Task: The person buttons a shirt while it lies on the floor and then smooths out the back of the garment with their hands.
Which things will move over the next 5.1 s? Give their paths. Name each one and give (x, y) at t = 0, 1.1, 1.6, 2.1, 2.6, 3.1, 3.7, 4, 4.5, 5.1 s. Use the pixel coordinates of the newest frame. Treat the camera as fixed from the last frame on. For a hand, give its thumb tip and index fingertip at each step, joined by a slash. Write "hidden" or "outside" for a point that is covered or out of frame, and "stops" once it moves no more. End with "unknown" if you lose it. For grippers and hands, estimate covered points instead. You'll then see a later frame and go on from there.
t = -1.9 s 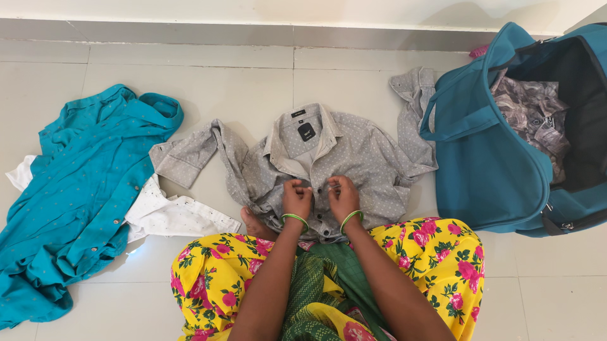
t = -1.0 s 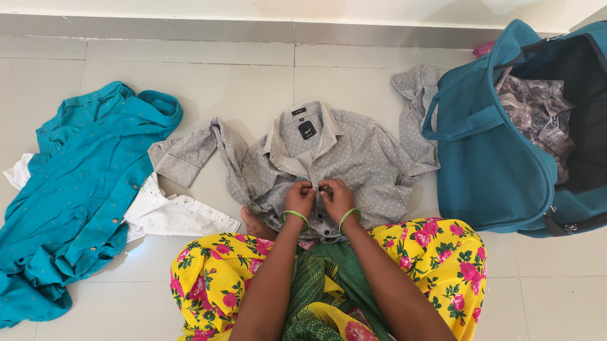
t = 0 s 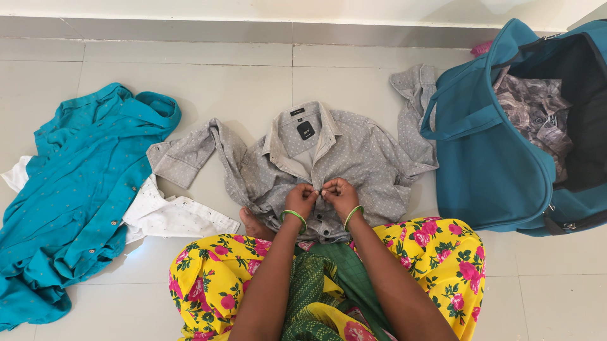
grey dotted button-up shirt: (324, 171) (321, 170) (318, 168) (313, 167) stops
left hand: (317, 193)/(313, 192) (293, 172)/(292, 167) (299, 168)/(298, 160) (302, 166)/(301, 160) (302, 161)/(300, 158) stops
right hand: (323, 193)/(325, 187) (319, 195)/(318, 182) (317, 171)/(310, 153) (315, 164)/(317, 160) (319, 163)/(326, 150) (314, 165)/(329, 150) (315, 162)/(321, 149) (313, 163)/(319, 150) stops

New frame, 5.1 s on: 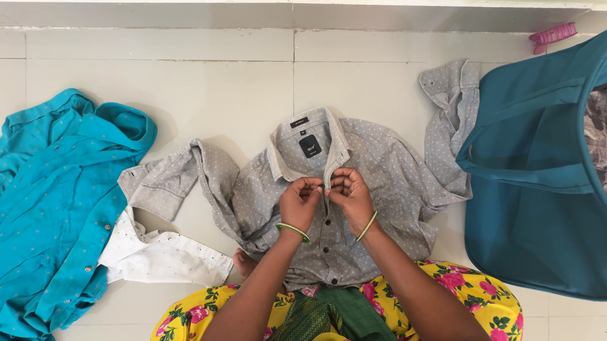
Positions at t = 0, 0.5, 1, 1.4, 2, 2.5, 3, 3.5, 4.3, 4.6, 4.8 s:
right hand: (327, 192)/(334, 174) (328, 194)/(334, 175) (329, 192)/(334, 177) (327, 193)/(333, 178) (326, 195)/(330, 183) (325, 199)/(329, 185) (325, 201)/(328, 188) (325, 203)/(327, 190) (330, 190)/(333, 182) stops

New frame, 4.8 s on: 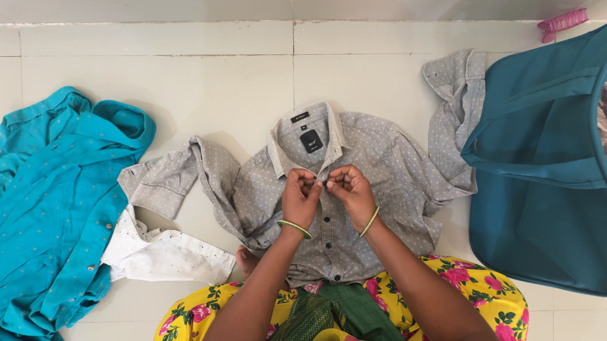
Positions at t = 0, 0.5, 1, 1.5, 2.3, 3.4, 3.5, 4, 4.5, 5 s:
grey dotted button-up shirt: (330, 190) (329, 191) (329, 190) (330, 188) (327, 183) (333, 170) (335, 172) (331, 162) stops
teal duffel bag: (551, 165) (551, 165) (551, 165) (551, 165) (551, 165) (551, 165) (551, 165) outside outside outside
left hand: (320, 183)/(311, 177) (320, 187)/(314, 175) (306, 179)/(307, 172) (321, 193)/(313, 181) (302, 178)/(297, 157) (302, 231)/(293, 204) (303, 231)/(294, 202) (297, 225)/(301, 194) (305, 233)/(301, 192) (315, 222)/(301, 188)
right hand: (329, 184)/(332, 175) (330, 184)/(334, 174) (336, 179)/(339, 167) (326, 190)/(326, 170) (351, 222)/(347, 202) (368, 213)/(357, 192) (400, 200)/(390, 183) (494, 199)/(491, 171) (504, 195)/(513, 159) (438, 182)/(451, 152)

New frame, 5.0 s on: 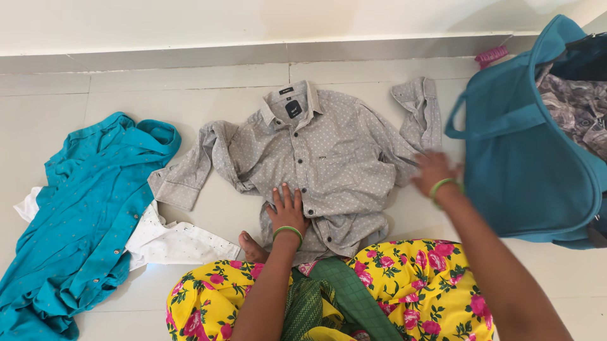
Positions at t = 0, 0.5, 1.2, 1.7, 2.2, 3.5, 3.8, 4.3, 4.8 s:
grey dotted button-up shirt: (318, 164) (320, 164) (334, 145) (331, 147) (328, 156) (308, 165) stops
left hand: (309, 220)/(296, 188) (312, 225)/(296, 190) (271, 200)/(270, 173) (265, 211)/(258, 197) (258, 210)/(258, 207) (233, 208)/(218, 185) (235, 206)/(227, 188) (252, 223)/(242, 203) (243, 221)/(242, 208)
right hand: (411, 180)/(416, 154) (340, 235)/(330, 206) (340, 205)/(329, 191) (380, 209)/(388, 194) (388, 212)/(386, 199) (392, 197)/(398, 193) (383, 202)/(391, 194) (381, 217)/(383, 202) (402, 208)/(401, 198)

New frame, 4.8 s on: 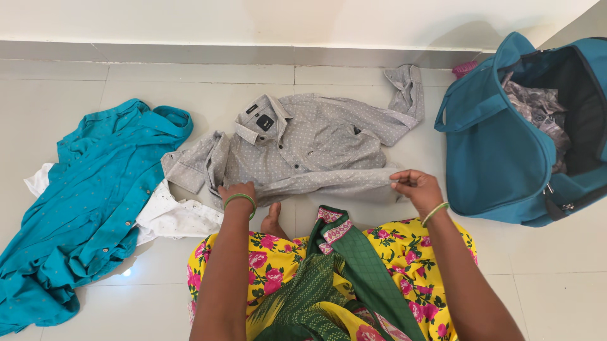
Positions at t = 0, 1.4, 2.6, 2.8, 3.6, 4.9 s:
grey dotted button-up shirt: (311, 150) (356, 169) (306, 184) (248, 231) (307, 99) (301, 135)
left hand: (250, 201)/(248, 191) (163, 183)/(172, 183) (155, 197)/(136, 200) (110, 218)/(81, 230) (251, 51)/outside (241, 201)/(224, 202)
right hand: (393, 187)/(393, 179) (603, 182)/(593, 168) (512, 229)/(507, 234) (496, 266)/(494, 268) (422, 84)/(451, 27) (375, 196)/(380, 173)

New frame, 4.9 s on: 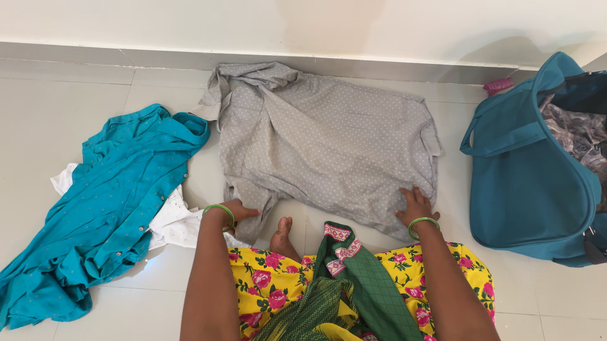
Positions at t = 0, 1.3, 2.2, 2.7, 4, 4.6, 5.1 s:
left hand: (257, 212)/(240, 212) (230, 233)/(207, 240) (245, 213)/(244, 208) (256, 215)/(254, 183) (270, 174)/(270, 153) (279, 162)/(277, 140) (270, 150)/(263, 141)
right hand: (396, 214)/(402, 189) (396, 216)/(411, 187) (406, 212)/(429, 188) (364, 216)/(359, 191) (427, 185)/(429, 169) (437, 165)/(439, 150) (445, 158)/(452, 138)

